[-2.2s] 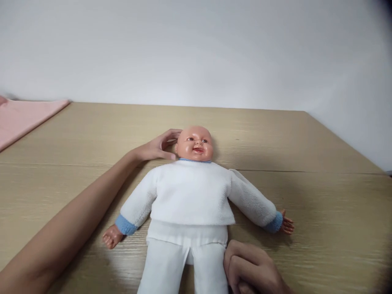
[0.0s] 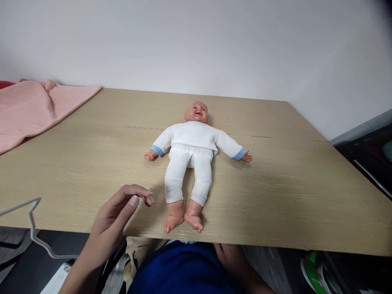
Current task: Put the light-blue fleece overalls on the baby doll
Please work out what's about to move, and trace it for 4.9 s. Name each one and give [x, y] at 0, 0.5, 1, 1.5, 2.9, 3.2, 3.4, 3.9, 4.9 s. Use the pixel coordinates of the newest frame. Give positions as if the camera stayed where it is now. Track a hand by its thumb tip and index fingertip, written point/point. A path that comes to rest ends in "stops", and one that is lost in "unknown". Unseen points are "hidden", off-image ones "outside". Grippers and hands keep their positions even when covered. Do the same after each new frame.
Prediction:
light-blue fleece overalls: hidden [241, 285] [229, 186] [218, 133] [207, 139] [215, 127] [216, 141] [211, 137] [205, 117]
left hand: [136, 196]/[148, 199] [211, 221]/[227, 207] [240, 133]/[246, 124] [209, 104]/[208, 91] [211, 118]/[207, 108] [199, 143]/[205, 131] [202, 127]/[213, 116] [191, 150]/[197, 134] unknown

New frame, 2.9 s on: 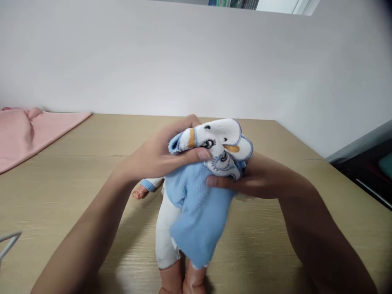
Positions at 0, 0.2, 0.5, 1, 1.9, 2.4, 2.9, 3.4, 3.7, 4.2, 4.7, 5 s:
light-blue fleece overalls: [205, 188] [214, 169] [217, 188] [210, 180] [201, 153] [214, 155] [206, 148] [220, 154] [207, 161] [205, 275] outside [196, 272]
left hand: [208, 163]/[202, 150] [196, 191]/[202, 174] [198, 171]/[210, 157] [187, 203]/[193, 177] unknown
right hand: [210, 190]/[209, 176] [224, 139]/[213, 141] [219, 180]/[206, 166] [211, 148]/[205, 149] [208, 142]/[195, 139] [225, 135]/[201, 130] [208, 147]/[193, 135] [212, 155]/[204, 140] [202, 173]/[194, 146] unknown

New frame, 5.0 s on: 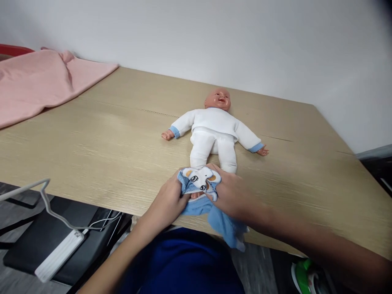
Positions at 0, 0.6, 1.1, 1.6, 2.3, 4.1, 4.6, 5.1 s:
light-blue fleece overalls: [207, 203] [214, 194] [216, 179] [215, 183] [229, 179] [228, 173] [235, 180] [241, 191]
left hand: [192, 188]/[194, 177] [195, 183]/[195, 168] [198, 182]/[199, 173] [184, 169]/[186, 163] [240, 168]/[236, 163] [237, 170]/[235, 172] [231, 181]/[239, 175] [230, 184]/[244, 165]
right hand: [203, 188]/[196, 178] [211, 190]/[211, 169] [216, 184]/[214, 176] [234, 181]/[242, 185] [246, 176]/[242, 175] [243, 167]/[245, 175] [249, 183]/[250, 180] [252, 197]/[251, 192]

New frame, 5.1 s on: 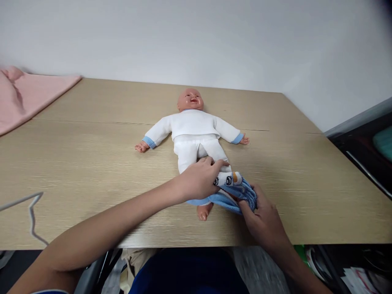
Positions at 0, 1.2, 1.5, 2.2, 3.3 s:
light-blue fleece overalls: [228, 191] [213, 181] [211, 175] [213, 178] [205, 168]
left hand: [216, 187]/[227, 164] [213, 186]/[232, 165] [214, 182]/[217, 174] [216, 189]/[223, 163] [181, 156]/[173, 163]
right hand: [239, 197]/[239, 191] [234, 185]/[238, 178] [233, 178]/[224, 163] [242, 166]/[227, 167] [214, 141]/[216, 141]

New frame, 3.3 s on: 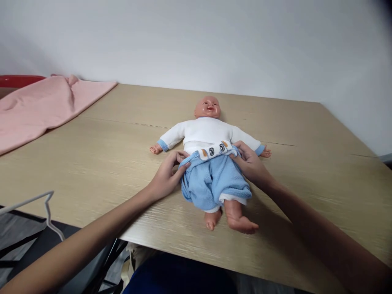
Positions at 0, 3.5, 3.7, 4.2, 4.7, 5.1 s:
light-blue fleece overalls: [213, 178] [213, 170] [210, 171] [207, 170] stops
left hand: [190, 163]/[182, 168] [192, 141]/[194, 144] [184, 139]/[189, 145] [182, 132]/[183, 139] [178, 131]/[177, 136] [175, 135]/[174, 137]

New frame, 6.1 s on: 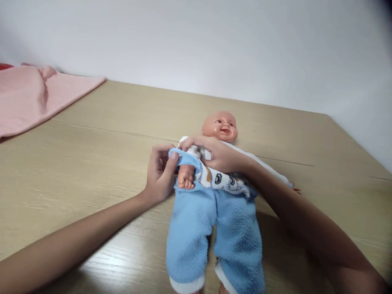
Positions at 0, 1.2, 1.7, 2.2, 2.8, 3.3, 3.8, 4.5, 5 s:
baby doll in white clothes: [216, 181] [215, 175] [214, 173] [213, 174] [210, 173] [217, 177] [212, 179] [217, 171] [220, 178]
light-blue fleece overalls: [216, 219] [212, 206] [212, 207] [212, 207] [214, 206] [211, 212] [212, 212] [212, 216] [216, 214]
right hand: [194, 162]/[182, 154] [197, 142]/[204, 147] [193, 142]/[195, 143] [200, 142]/[202, 143] [217, 156]/[225, 161] [241, 177]/[241, 178] [271, 182]/[274, 166] [250, 168]/[252, 163] [250, 186]/[249, 180]

